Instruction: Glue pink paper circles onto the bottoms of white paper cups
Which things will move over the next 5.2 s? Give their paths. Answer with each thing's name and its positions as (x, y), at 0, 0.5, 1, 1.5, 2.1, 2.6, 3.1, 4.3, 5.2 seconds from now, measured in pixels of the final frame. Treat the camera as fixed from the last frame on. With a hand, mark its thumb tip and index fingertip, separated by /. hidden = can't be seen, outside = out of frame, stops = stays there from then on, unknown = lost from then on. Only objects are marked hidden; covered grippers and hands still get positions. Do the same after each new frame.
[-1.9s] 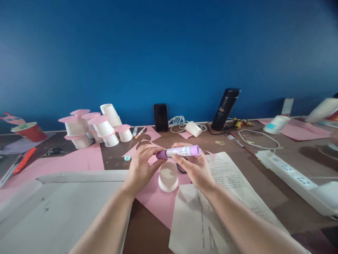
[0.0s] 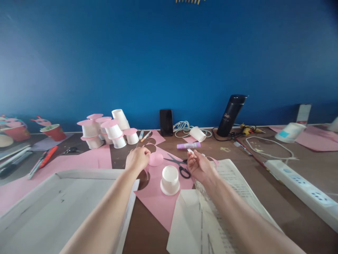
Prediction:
purple glue stick: (189, 145) (184, 137) stops
pink paper circle: (156, 159) (156, 159) (155, 162) (155, 146) (169, 169) (172, 175) stops
left hand: (148, 154)/(150, 157) (154, 158)/(150, 155) (154, 159)/(150, 156) (146, 143)/(145, 142) (162, 164)/(160, 160) (165, 169)/(163, 164) (166, 171)/(165, 166) (167, 175)/(167, 166) (167, 175)/(171, 163)
right hand: (191, 150)/(193, 151) (186, 153)/(187, 154) (185, 153)/(186, 154) (186, 152)/(187, 154) (182, 156)/(181, 160) (179, 169)/(173, 165) (176, 176)/(172, 163) (175, 176)/(172, 165) (177, 176)/(172, 162)

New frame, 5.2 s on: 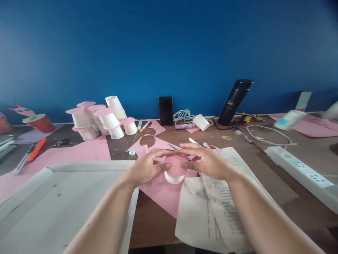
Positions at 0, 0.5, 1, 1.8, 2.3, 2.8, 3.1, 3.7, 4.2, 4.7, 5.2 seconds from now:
left hand: (173, 164)/(176, 152) (173, 164)/(176, 152) (172, 165)/(175, 153) (176, 170)/(176, 154) (179, 174)/(180, 155) (181, 176)/(180, 155) (182, 176)/(180, 154) (181, 198)/(178, 153) (179, 209)/(177, 151) (180, 185)/(177, 153) (177, 169)/(178, 156)
right hand: (183, 165)/(176, 150) (184, 166)/(176, 152) (183, 166)/(175, 151) (177, 169)/(174, 150) (178, 168)/(172, 156) (179, 168)/(175, 155) (179, 170)/(176, 156) (179, 182)/(176, 156) (177, 192)/(174, 156) (182, 180)/(176, 153) (179, 167)/(175, 161)

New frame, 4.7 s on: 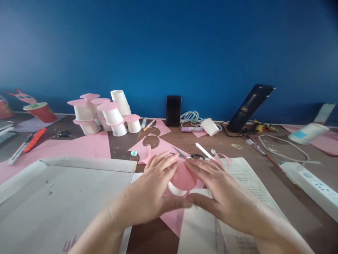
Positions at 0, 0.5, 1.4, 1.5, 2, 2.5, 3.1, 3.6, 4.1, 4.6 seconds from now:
white paper cup: (180, 187) (180, 187) (178, 190) (178, 190) (172, 164) hidden hidden hidden hidden hidden
pink paper circle: (183, 176) (183, 175) (182, 177) (182, 177) (176, 159) (178, 160) (182, 163) stops
left hand: (189, 203)/(187, 161) (186, 182)/(187, 165) (177, 202)/(174, 161) (179, 202)/(176, 164) (173, 168)/(174, 146) (172, 167)/(175, 147) (178, 173)/(178, 152) (172, 155)/(173, 147) (175, 159)/(177, 151) (174, 158)/(178, 152)
right hand: (190, 195)/(184, 161) (188, 179)/(182, 170) (206, 150)/(200, 145) (205, 150)/(199, 146) (204, 147)/(198, 146) unknown

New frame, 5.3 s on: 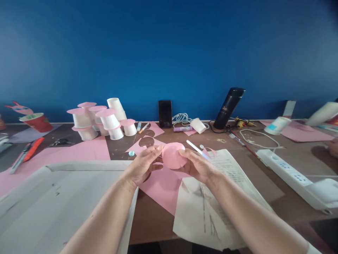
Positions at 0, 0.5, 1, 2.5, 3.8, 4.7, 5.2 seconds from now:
pink paper circle: (174, 155) (172, 160) (172, 160) (171, 161) (170, 161) (168, 156) (171, 153)
left hand: (162, 146)/(167, 151) (166, 147)/(170, 150) (165, 148)/(171, 151) (168, 152)/(172, 151) (167, 152)/(171, 151) (163, 147)/(168, 150) (170, 156)/(173, 150)

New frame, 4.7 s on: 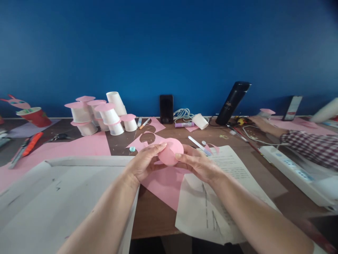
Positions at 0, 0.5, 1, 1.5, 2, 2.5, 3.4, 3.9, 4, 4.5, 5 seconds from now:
white paper cup: hidden hidden hidden (165, 149) (134, 128) (152, 132) (184, 140) (202, 135) (198, 137) (178, 132) (156, 120)
pink paper circle: (171, 152) (173, 149) (173, 149) (166, 142) (131, 118) (149, 121) (182, 128) (211, 123) (205, 125) (178, 120) (154, 108)
left hand: (166, 143)/(170, 145) (172, 152)/(175, 146) (173, 153)/(176, 146) (166, 146)/(167, 140) (134, 126)/(131, 125) unknown

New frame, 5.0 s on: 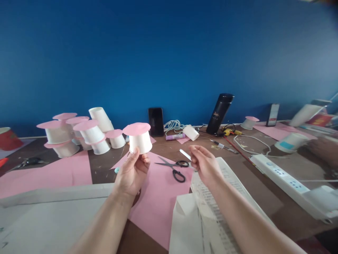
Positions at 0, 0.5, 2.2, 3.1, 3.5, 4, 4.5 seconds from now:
white paper cup: (139, 141) (143, 145) (155, 160) (155, 160) (155, 160) (155, 160) (158, 163)
pink paper circle: (137, 128) (142, 133) (152, 152) (152, 152) (152, 152) (152, 152) (157, 154)
white marker pen: (189, 157) (189, 157) (177, 154) (180, 154) (185, 149) (185, 154) (170, 157)
lavender marker cap: hidden hidden (179, 170) (171, 169) (170, 181) (168, 200) (168, 200)
right hand: (188, 148)/(188, 150) (189, 150)/(186, 148) (177, 152)/(176, 145) (175, 158)/(175, 160) (188, 141)/(187, 149) (175, 151)/(175, 151) (160, 165)/(167, 153)

